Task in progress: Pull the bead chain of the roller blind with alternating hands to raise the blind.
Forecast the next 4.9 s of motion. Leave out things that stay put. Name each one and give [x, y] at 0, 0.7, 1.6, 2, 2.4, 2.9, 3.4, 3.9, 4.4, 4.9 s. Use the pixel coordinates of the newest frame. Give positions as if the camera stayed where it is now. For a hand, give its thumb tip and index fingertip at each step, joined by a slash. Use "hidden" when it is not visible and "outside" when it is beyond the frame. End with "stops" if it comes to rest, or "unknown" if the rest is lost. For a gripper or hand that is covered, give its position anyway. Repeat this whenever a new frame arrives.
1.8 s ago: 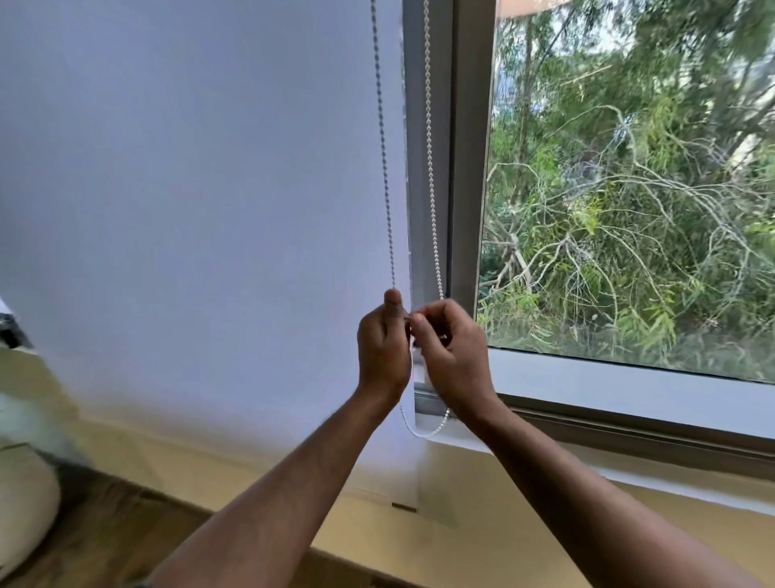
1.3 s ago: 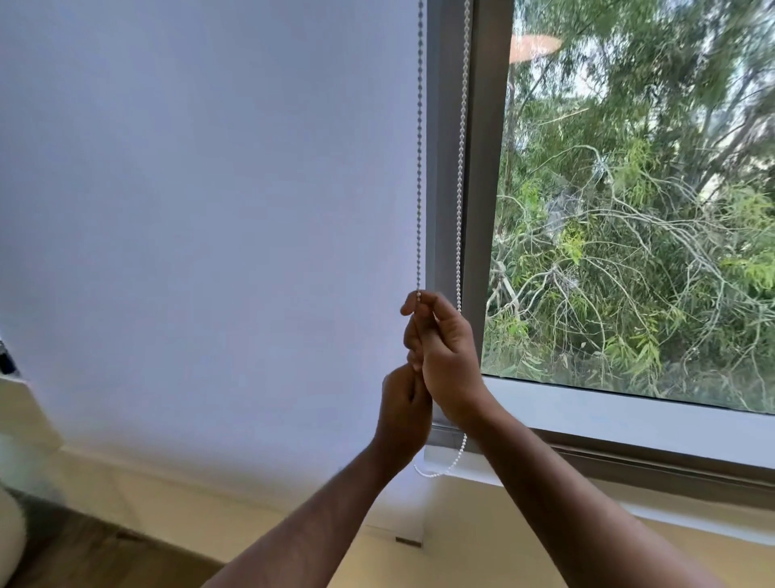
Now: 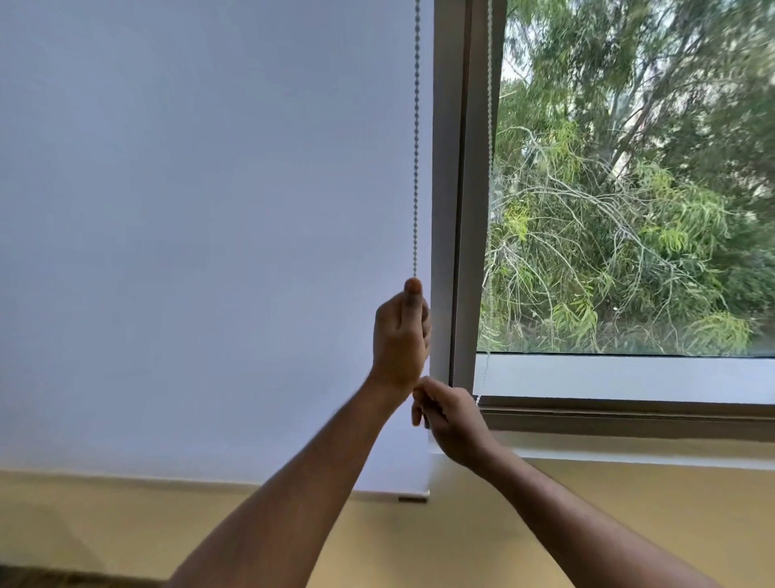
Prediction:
white bead chain: [415, 230] [418, 235] [439, 213] [456, 216] [452, 193] [416, 132] [422, 137] [458, 145] [437, 153] [447, 156]
white roller blind: [212, 249] [219, 239] [174, 202] [122, 162] [101, 136] [83, 94] [80, 73] [93, 67] [70, 42] [62, 2]
left hand: [414, 281]/[420, 329] [421, 364]/[424, 401] [440, 252]/[451, 314] [460, 349]/[491, 400] [487, 394]/[495, 438] [435, 151]/[463, 187] [427, 210]/[436, 287] [457, 333]/[473, 393] [358, 189]/[444, 213] [448, 193]/[464, 276]
right hand: [422, 391]/[408, 399] [420, 281]/[406, 294] [438, 394]/[428, 403] [476, 304]/[448, 307] [456, 306]/[442, 322] [420, 358]/[409, 369] [417, 391]/[399, 401] [456, 195]/[427, 188] [435, 309]/[420, 325] [425, 397]/[423, 423]

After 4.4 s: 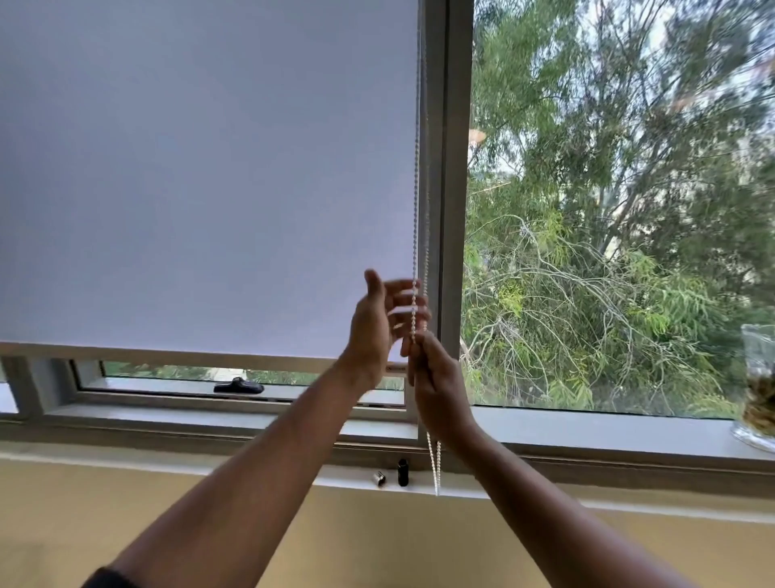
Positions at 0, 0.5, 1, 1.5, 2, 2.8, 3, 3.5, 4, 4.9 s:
white bead chain: [415, 255] [421, 256] [422, 256] [405, 260] [415, 236] [403, 224] [401, 232] [419, 191] [434, 208] [427, 128]
white roller blind: [206, 182] [207, 162] [214, 154] [215, 141] [211, 119] [192, 54] [177, 24] outside outside outside
left hand: [370, 273]/[420, 288] [419, 278]/[427, 323] [422, 344]/[426, 383] [382, 312]/[412, 323] [413, 242]/[420, 287] [394, 263]/[441, 279] [375, 157]/[426, 172] [410, 168]/[416, 210] [439, 239]/[437, 271] [406, 53]/[411, 101]
right hand: [414, 346]/[404, 356] [408, 413]/[405, 428] [428, 282]/[406, 275] [407, 346]/[397, 348] [409, 405]/[399, 410] [410, 254]/[397, 256] [403, 293]/[392, 298] [436, 277]/[410, 260] [434, 101]/[418, 96] [425, 226]/[406, 239]

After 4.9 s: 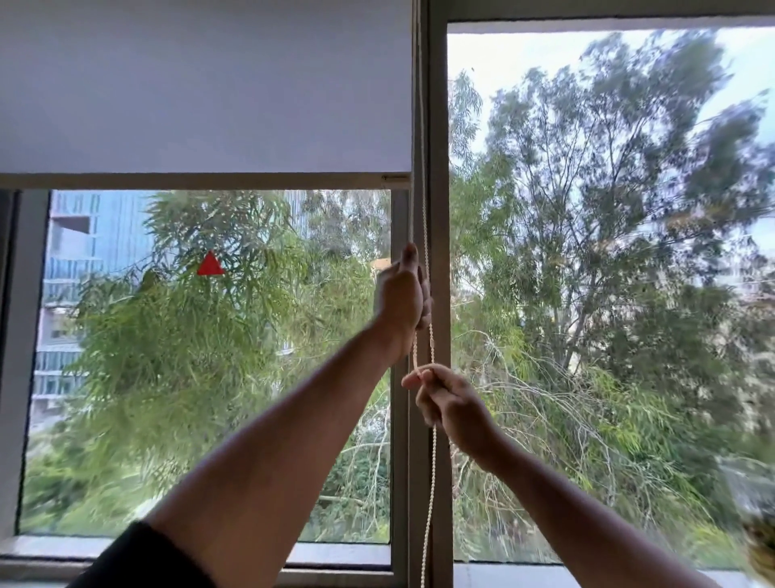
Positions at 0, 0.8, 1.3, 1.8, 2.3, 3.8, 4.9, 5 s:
white bead chain: [427, 297] [424, 300] [419, 277] [427, 256] [428, 244] [433, 205] [438, 159] [442, 162]
white roller blind: [206, 93] [223, 80] [214, 47] outside outside outside outside outside
left hand: [412, 246]/[418, 282] [386, 286]/[437, 315] [413, 164]/[423, 205] [427, 256]/[443, 299] [394, 260]/[434, 310] [397, 213]/[439, 246] [443, 182]/[464, 215] [447, 193]/[467, 227]
right hand: [424, 374]/[407, 386] [427, 232]/[421, 231] [418, 295]/[407, 309] [450, 234]/[425, 234] [425, 197]/[414, 202] [434, 152]/[413, 150] [452, 180]/[426, 188] [453, 135]/[434, 134]

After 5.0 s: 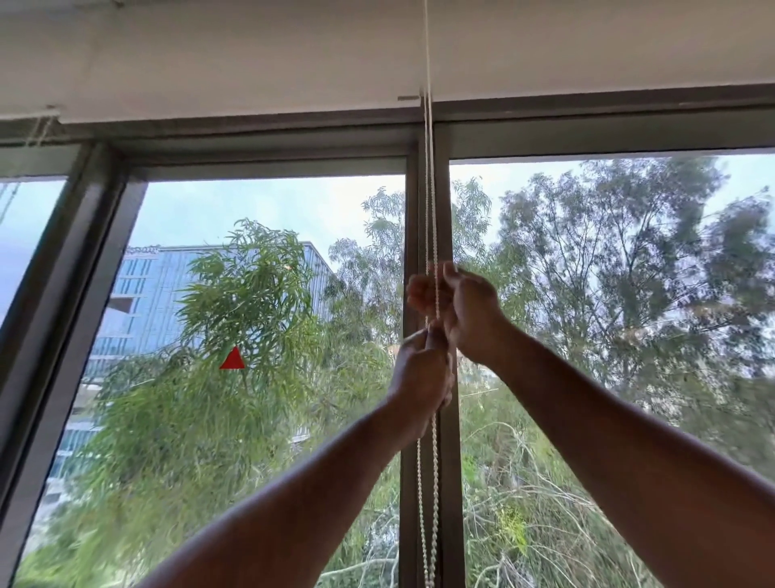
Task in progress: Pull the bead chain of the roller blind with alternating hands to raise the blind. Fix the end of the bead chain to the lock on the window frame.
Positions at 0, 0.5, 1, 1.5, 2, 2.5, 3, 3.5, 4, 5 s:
white bead chain: [434, 297] [439, 356] [435, 460] [422, 559] [431, 585] outside outside outside outside outside
white roller blind: [240, 58] [244, 76] hidden hidden hidden hidden hidden hidden hidden hidden
left hand: [440, 321]/[457, 354] [444, 388]/[447, 430] [438, 519]/[439, 558] outside outside outside outside outside outside outside
right hand: [446, 271]/[429, 272] [438, 292]/[423, 281] [421, 455]/[410, 448] outside outside outside outside outside outside outside

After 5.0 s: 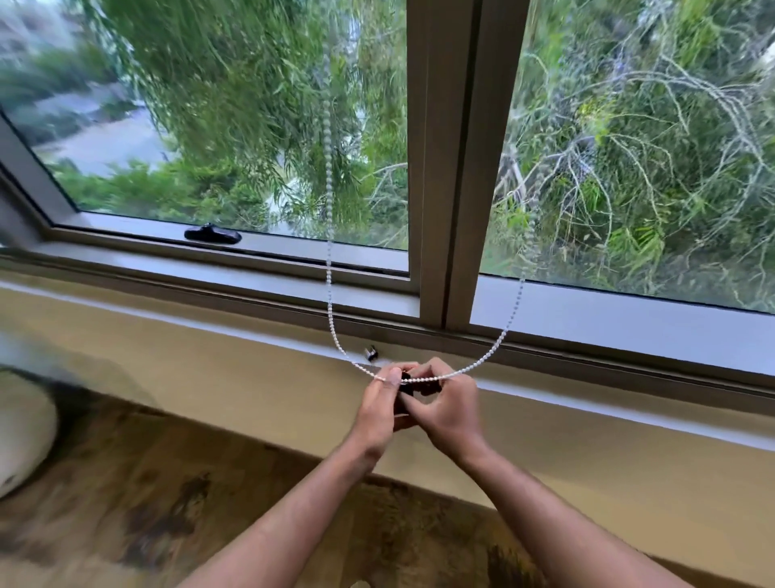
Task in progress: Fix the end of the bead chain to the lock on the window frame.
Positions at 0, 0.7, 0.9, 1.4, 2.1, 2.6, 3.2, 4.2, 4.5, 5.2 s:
white bead chain: [329, 242] [277, 222] [286, 224] [313, 241] [298, 232] [261, 235] [304, 217] [322, 215] [307, 218] [307, 218]
black cylindrical chain lock: [417, 389] [354, 388] [350, 380] [342, 385] [300, 370] [294, 353] [334, 340] [355, 354] [360, 356] [356, 348]
small silver lock cap: [371, 354] [371, 354] [371, 354] [371, 354] [371, 357] [377, 356] [357, 347] [374, 347] [377, 349] [377, 341]
left hand: [395, 370]/[420, 370] [343, 362]/[378, 367] [339, 360]/[373, 367] [336, 361]/[368, 370] [291, 350]/[323, 352] [285, 333]/[315, 336] [326, 325]/[352, 332] [350, 349]/[364, 349] [355, 352]/[366, 353] [356, 349]/[369, 342]
right hand: [396, 389]/[409, 385] [373, 375]/[373, 380] [370, 374]/[368, 376] [364, 380]/[357, 383] [378, 365]/[359, 348] [370, 359]/[361, 350] [347, 355]/[350, 336] [373, 354]/[369, 326] [376, 357]/[374, 332] [379, 347]/[371, 323]

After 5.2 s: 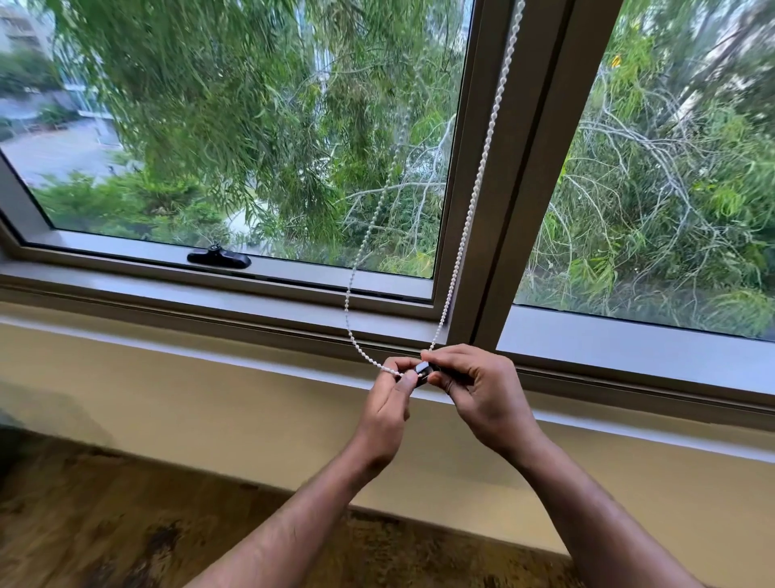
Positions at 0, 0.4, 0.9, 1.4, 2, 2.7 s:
white bead chain: [362, 246] [371, 249] [356, 247] [417, 243] [459, 224] [466, 214]
black cylindrical chain lock: [414, 377] [410, 376] [413, 379] [420, 397] [434, 411] [441, 398]
small silver lock cap: [423, 369] [425, 366] [430, 367] [432, 392] [435, 395] [445, 385]
left hand: [414, 378]/[423, 371] [416, 380]/[421, 368] [426, 381]/[428, 369] [438, 404]/[428, 392] [433, 413]/[434, 396] [439, 377]/[439, 385]
right hand: [435, 376]/[426, 352] [436, 373]/[428, 354] [439, 373]/[432, 358] [432, 404]/[422, 385] [442, 392]/[440, 395] [448, 381]/[447, 385]

